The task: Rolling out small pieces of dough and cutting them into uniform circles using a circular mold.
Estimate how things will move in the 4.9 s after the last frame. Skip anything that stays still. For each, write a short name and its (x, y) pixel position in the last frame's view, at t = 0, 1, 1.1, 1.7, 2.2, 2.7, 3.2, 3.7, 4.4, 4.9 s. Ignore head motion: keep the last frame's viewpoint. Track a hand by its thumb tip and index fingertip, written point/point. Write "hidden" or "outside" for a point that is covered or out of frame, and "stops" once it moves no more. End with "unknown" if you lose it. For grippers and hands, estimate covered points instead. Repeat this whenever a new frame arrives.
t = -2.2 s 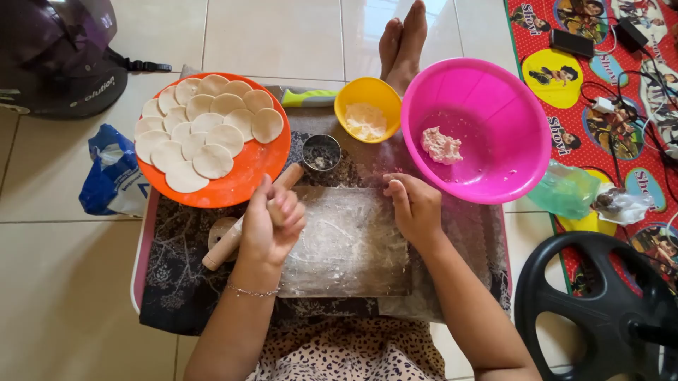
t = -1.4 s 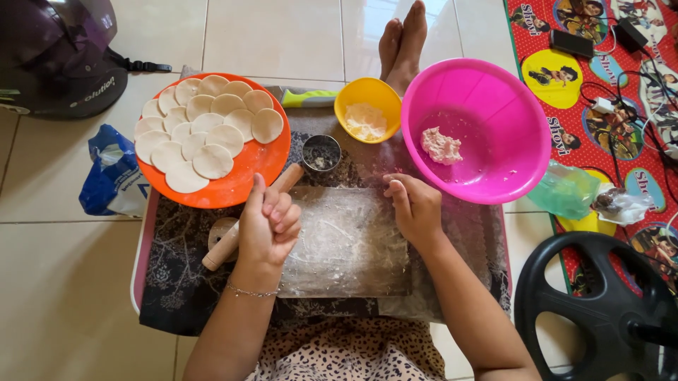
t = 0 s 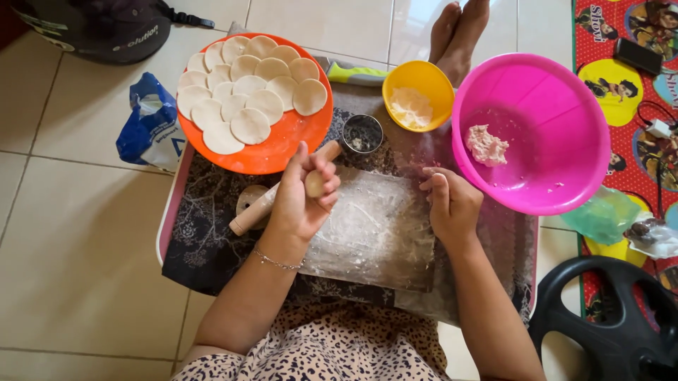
small piece of pale dough: (315, 184) hidden hidden (367, 200) (372, 213) (382, 199) (389, 192) (391, 191) (377, 181) (387, 178)
left hand: (298, 141)/(319, 166) (289, 146)/(300, 190) (296, 145)/(306, 187) (372, 217)/(367, 178) (367, 229)/(363, 197) (380, 210)/(384, 194) (388, 194)/(396, 186) (374, 178)/(394, 185) (377, 181)/(381, 170) (377, 177)/(380, 167)
right hand: (442, 174)/(424, 174) (440, 176)/(422, 183) (438, 176)/(420, 183) (434, 170)/(414, 177) (380, 208)/(372, 219) (387, 194)/(385, 183) (392, 188)/(371, 170) (383, 190)/(368, 165) (386, 185)/(387, 170) (386, 179)/(391, 207)

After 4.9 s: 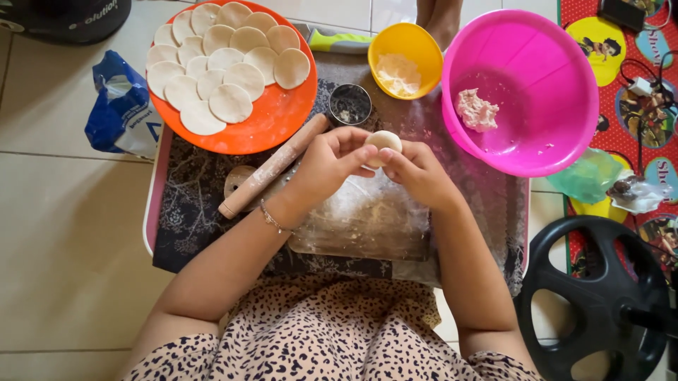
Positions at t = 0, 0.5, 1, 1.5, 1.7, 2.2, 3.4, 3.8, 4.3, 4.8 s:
small piece of pale dough: (382, 148) (385, 155) (386, 161) (389, 163) (381, 147) (385, 147) (385, 158) (389, 159) (374, 154) (364, 156)
left hand: (372, 148)/(374, 138) (385, 166)/(380, 171) (381, 173)/(378, 186) (382, 164)/(382, 180) (376, 150)/(383, 162) (383, 164)/(388, 141) (388, 166)/(388, 164) (376, 147)/(379, 142) (371, 151)/(368, 141) (372, 142)/(368, 161)
right hand: (381, 149)/(388, 178) (384, 142)/(385, 177) (392, 149)/(404, 189) (414, 150)/(407, 180) (385, 156)/(387, 162) (380, 153)/(387, 162) (385, 158)/(381, 153) (376, 160)/(383, 169) (373, 163)/(375, 166) (361, 178)/(358, 184)

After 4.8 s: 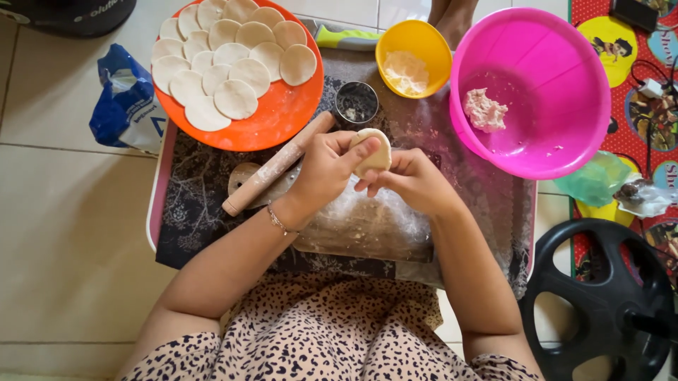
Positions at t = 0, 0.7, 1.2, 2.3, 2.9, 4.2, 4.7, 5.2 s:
small piece of pale dough: (371, 153) (363, 159) (369, 162) (372, 159) (363, 162) (379, 141) (379, 136) (376, 131)
left hand: (379, 140)/(375, 158) (361, 130)/(378, 141) (368, 137)/(387, 142) (378, 147)/(379, 156) (377, 140)/(382, 144) (375, 136)/(378, 144) (375, 134)/(384, 135) (372, 140)/(376, 133)
right hand: (367, 176)/(363, 182) (355, 181)/(357, 191) (360, 180)/(369, 186) (370, 174)/(372, 184) (357, 182)/(364, 188) (371, 166)/(372, 173) stops

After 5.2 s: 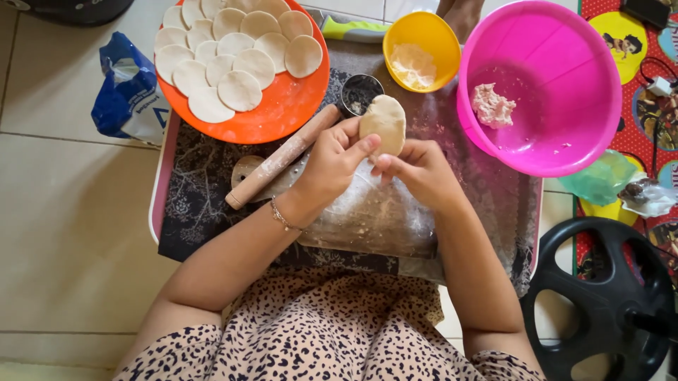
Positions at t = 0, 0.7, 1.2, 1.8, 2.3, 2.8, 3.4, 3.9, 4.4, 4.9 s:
small piece of pale dough: (382, 127) (376, 136) (264, 140) (236, 185) (339, 193) (333, 191) stops
wooden rolling pin: (284, 157) (284, 157) (290, 155) (318, 157) (457, 167) (411, 183) (325, 209) (328, 193) (333, 190) (336, 195)
left hand: (379, 136)/(383, 128) (369, 119)/(374, 131) (270, 134)/(266, 127) (232, 177)/(233, 179) (336, 196)/(334, 163) (326, 186)/(322, 162) (301, 170)/(280, 133) (294, 167)/(289, 116) (307, 160)/(292, 110) (308, 171)/(297, 121)
right hand: (377, 159)/(378, 167) (381, 153)/(384, 151) (336, 131)/(324, 123) (346, 146)/(335, 137) (481, 210)/(489, 181) (435, 211)/(436, 187) (365, 208)/(367, 194) (367, 168)/(370, 145) (369, 164)/(383, 130) (369, 175)/(382, 140)

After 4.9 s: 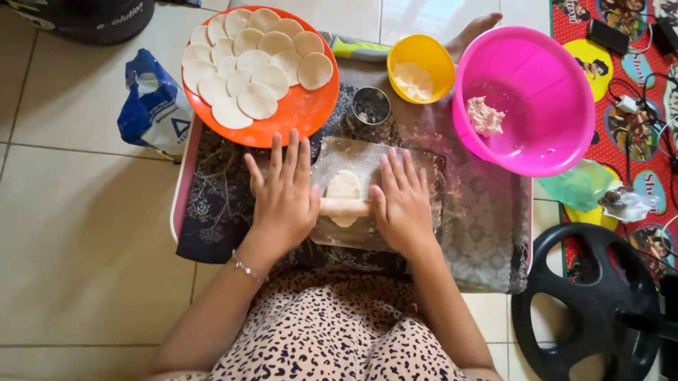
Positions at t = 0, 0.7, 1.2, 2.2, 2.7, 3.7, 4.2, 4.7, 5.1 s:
wooden rolling pin: (342, 207) (340, 209) (341, 212) (345, 224) (344, 226) (346, 230) (346, 197) (346, 201) (350, 209)
left hand: (315, 186)/(306, 139) (317, 186)/(303, 137) (318, 190)/(307, 147) (322, 214)/(314, 172) (321, 216)/(310, 172) (331, 234)/(321, 217) (312, 176)/(317, 139) (327, 171)/(311, 121) (337, 192)/(318, 143)
right hand: (372, 189)/(383, 157) (371, 185)/(382, 154) (371, 192)/(381, 162) (372, 220)/(385, 186) (371, 224)/(383, 188) (383, 224)/(390, 191) (385, 192)/(386, 150) (370, 171)/(396, 141) (371, 192)/(395, 161)

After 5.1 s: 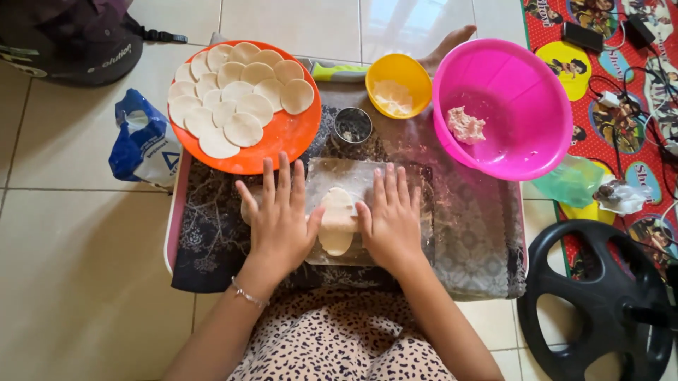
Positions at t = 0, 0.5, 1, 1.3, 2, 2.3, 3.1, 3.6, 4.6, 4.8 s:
wooden rolling pin: (337, 223) (335, 207) (337, 230) (335, 207) (332, 223) (334, 207) (334, 208) (334, 223) (381, 229) (407, 224)
left hand: (323, 208)/(300, 162) (321, 173)/(291, 129) (323, 218)/(299, 175) (319, 176)/(296, 134) (311, 211)/(293, 167) (312, 175)/(295, 132) (313, 179)/(298, 138) (316, 212)/(302, 168) (335, 207)/(338, 180) (336, 204)/(337, 191)
right hand: (357, 204)/(378, 173) (356, 172)/(379, 142) (357, 218)/(381, 181) (359, 179)/(378, 145) (352, 211)/(372, 176) (356, 177)/(377, 148) (356, 181)/(377, 151) (356, 209)/(378, 176) (408, 241)/(410, 220) (433, 243)/(440, 222)

